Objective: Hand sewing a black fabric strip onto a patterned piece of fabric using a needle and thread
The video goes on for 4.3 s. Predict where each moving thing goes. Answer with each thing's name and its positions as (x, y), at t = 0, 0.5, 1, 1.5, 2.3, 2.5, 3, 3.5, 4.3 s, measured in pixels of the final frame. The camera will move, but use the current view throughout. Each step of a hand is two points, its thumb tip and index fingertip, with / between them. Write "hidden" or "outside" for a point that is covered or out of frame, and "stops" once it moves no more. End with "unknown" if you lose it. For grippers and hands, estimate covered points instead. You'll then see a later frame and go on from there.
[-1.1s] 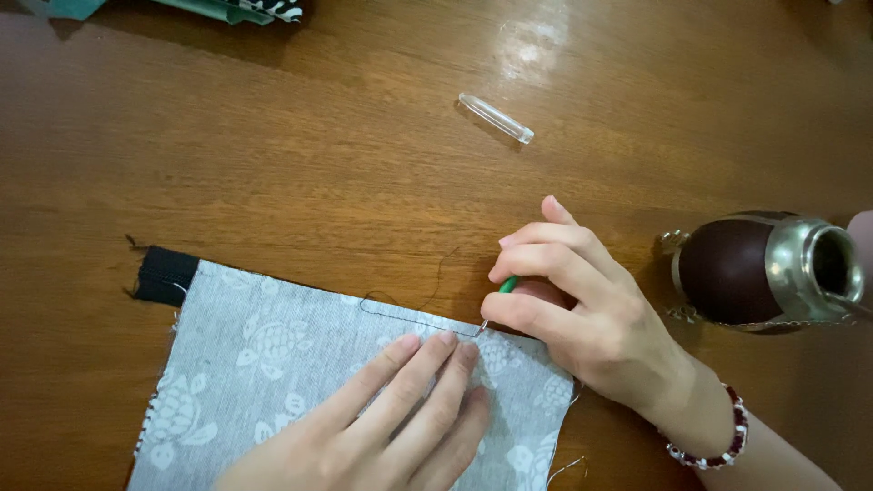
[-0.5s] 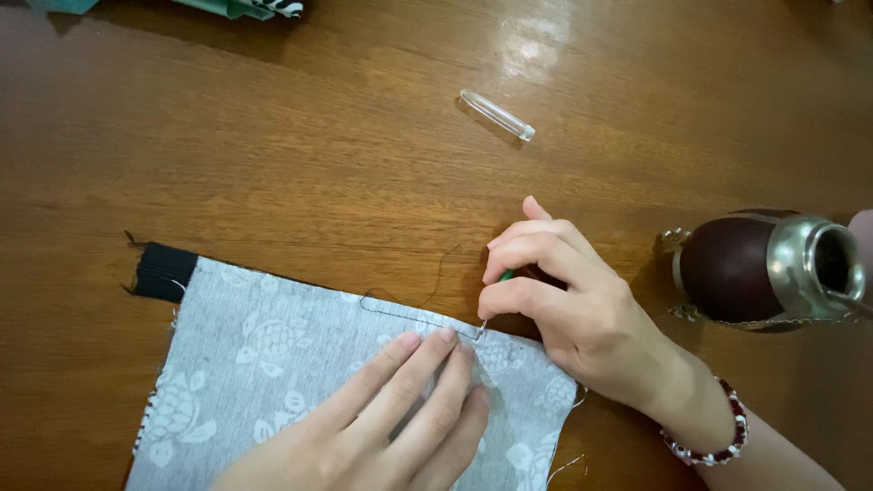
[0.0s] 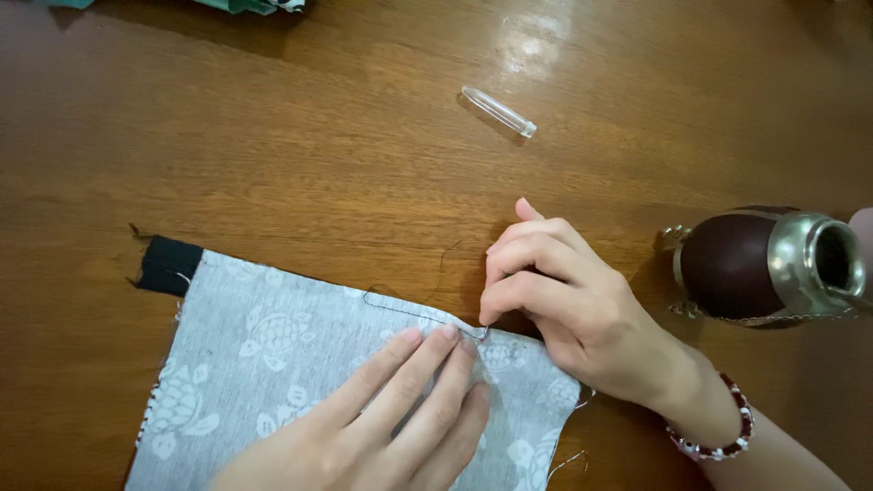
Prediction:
grey turtle-print fabric with black strip: (344, 375) (344, 376) (352, 386) (440, 303) (435, 312) (431, 312) (430, 306) (432, 309) (411, 300)
green-handled seam ripper: (490, 321) (525, 301) hidden hidden hidden hidden hidden hidden hidden
left hand: (460, 418)/(475, 388) (450, 423)/(475, 385) (447, 363)/(449, 306) (486, 419)/(487, 392) (519, 447)/(563, 482) (504, 428)/(529, 487) (533, 442)/(498, 462) (518, 466)/(503, 489) outside
right hand: (521, 276)/(491, 323) (559, 264)/(528, 281) (511, 374)/(579, 355) (684, 460)/(600, 419) (612, 482)/(592, 448) (611, 490)/outside (618, 470)/(610, 424) (593, 467)/(590, 488) outside/(546, 484)

